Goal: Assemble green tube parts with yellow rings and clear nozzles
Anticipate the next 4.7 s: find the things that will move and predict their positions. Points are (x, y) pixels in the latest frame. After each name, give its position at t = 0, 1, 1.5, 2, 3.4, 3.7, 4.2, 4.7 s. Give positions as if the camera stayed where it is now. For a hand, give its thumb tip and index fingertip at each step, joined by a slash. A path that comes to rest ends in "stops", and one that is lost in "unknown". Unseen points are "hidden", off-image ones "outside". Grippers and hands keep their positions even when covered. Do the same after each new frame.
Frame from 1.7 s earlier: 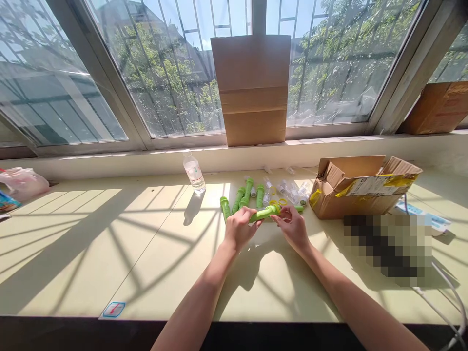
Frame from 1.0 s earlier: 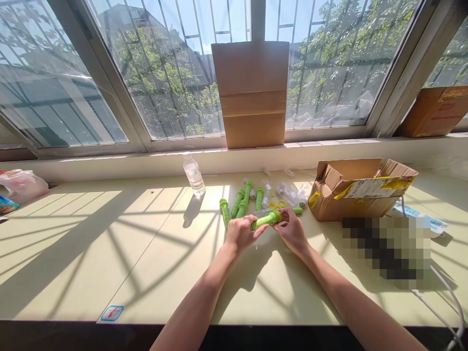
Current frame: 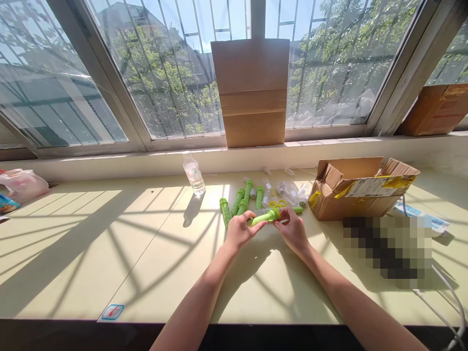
left hand: (264, 222)/(256, 219) (262, 223)/(256, 220) (261, 223)/(255, 219) (261, 223)/(256, 219) (256, 215)/(254, 206) (255, 214)/(253, 207) (257, 215)/(254, 211) (258, 217)/(253, 213)
right hand: (273, 219)/(279, 217) (271, 221)/(279, 217) (270, 222)/(279, 218) (270, 223)/(278, 218) (273, 214)/(284, 213) stops

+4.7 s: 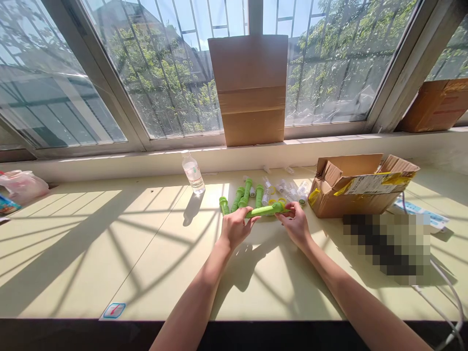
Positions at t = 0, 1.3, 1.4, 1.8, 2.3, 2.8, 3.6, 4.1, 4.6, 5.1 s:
left hand: (257, 216)/(252, 211) (252, 212)/(248, 214) (251, 212)/(247, 214) (252, 211)/(248, 215) (252, 212)/(248, 216) (260, 219)/(252, 215) (261, 220)/(250, 220) (261, 220)/(249, 222) stops

